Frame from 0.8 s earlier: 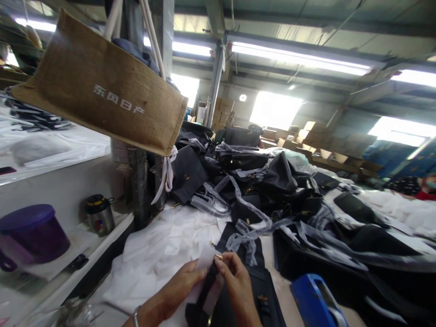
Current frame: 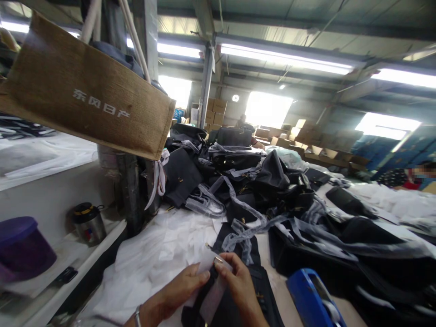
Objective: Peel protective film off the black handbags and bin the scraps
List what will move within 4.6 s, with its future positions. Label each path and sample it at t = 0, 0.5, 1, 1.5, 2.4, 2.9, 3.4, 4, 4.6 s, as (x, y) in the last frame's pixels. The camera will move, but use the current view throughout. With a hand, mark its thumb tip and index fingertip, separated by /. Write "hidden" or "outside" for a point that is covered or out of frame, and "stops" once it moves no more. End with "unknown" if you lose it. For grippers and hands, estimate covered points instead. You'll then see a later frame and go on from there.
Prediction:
black handbag with buckled straps: (235, 286) (235, 289) (234, 291) (236, 286) (238, 286) (243, 287) (242, 291) (242, 289) (247, 289)
white protective wrapping sheet: (210, 274) (210, 274) (208, 276) (209, 270) (212, 271) (215, 278) (222, 280) (221, 281) (216, 280)
left hand: (213, 272)/(223, 268) (215, 271)/(223, 272) (213, 270)/(220, 267) (214, 270)/(217, 280) (216, 269)/(220, 284) (218, 274)/(217, 274) (216, 291)/(223, 294) (216, 300)/(226, 298) (223, 275)/(227, 277)
right hand: (218, 263)/(218, 262) (219, 261)/(221, 265) (221, 257)/(219, 261) (218, 269)/(214, 263) (218, 264)/(218, 265) (222, 268)/(219, 266) (227, 278)/(224, 270) (228, 277)/(226, 274) (224, 272)/(225, 263)

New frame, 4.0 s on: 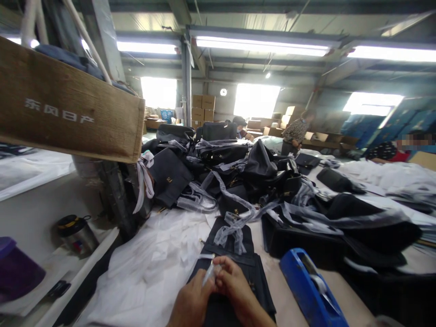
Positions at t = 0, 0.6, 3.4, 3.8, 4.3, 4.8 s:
white protective wrapping sheet: (210, 272) (203, 272) (198, 275) (198, 270) (196, 273) (197, 274)
left hand: (206, 291)/(216, 288) (208, 266)/(214, 268) (205, 269)/(205, 276) (204, 274)/(209, 274) (201, 270)/(207, 273) (203, 269)/(209, 266)
right hand: (215, 268)/(215, 265) (210, 263)/(213, 255) (222, 284)/(219, 290) (211, 270)/(205, 270) (206, 268)/(206, 261) (203, 264)/(201, 265)

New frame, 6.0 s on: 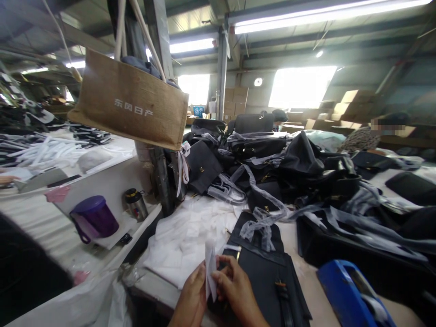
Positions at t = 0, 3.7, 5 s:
black handbag with buckled straps: (262, 277) hidden (292, 241)
right hand: (216, 272)/(217, 262) (267, 305)/(257, 301) unknown

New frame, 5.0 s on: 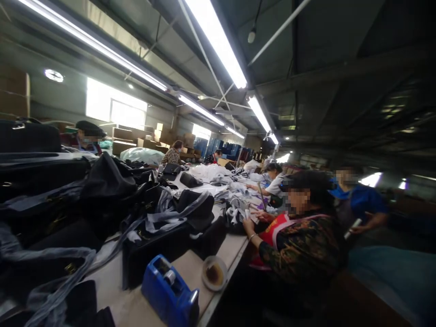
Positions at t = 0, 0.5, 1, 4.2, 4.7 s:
black handbag with buckled straps: (61, 311) (61, 311) outside outside outside

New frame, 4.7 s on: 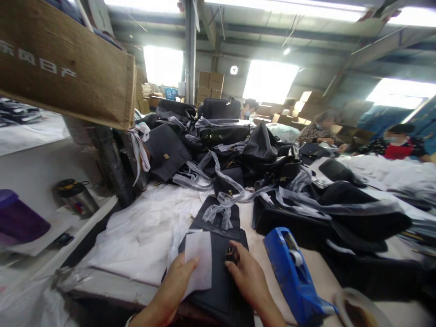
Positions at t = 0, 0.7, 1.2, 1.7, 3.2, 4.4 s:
black handbag with buckled straps: (215, 259) (209, 254) (209, 253) (210, 253) (213, 252) (209, 249)
white protective wrapping sheet: (198, 261) (230, 263) (237, 265) (243, 264) (251, 269) (254, 262)
left hand: (202, 255)/(205, 247) (237, 265)/(246, 255) (252, 275)/(257, 265) (256, 267)/(259, 271) (258, 272)/(269, 271) (261, 255)/(270, 264)
right hand: (231, 263)/(229, 243) (244, 250)/(243, 255) (251, 245)/(246, 249) (260, 262)/(248, 256) (260, 250)/(259, 252) (262, 254)/(256, 257)

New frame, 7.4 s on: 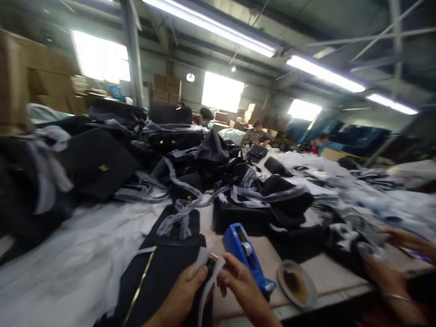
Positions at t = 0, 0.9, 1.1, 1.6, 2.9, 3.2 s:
black handbag with buckled straps: (163, 272) (180, 237) (183, 238) (159, 276) (163, 268) (168, 265)
white protective wrapping sheet: (208, 275) (208, 266) (209, 265) (206, 273) (212, 289) (208, 298)
right hand: (217, 272)/(212, 257) (208, 271)/(212, 263) (212, 269)/(215, 265) (211, 257)/(217, 261) (222, 277)/(216, 273) (218, 280)/(212, 285)

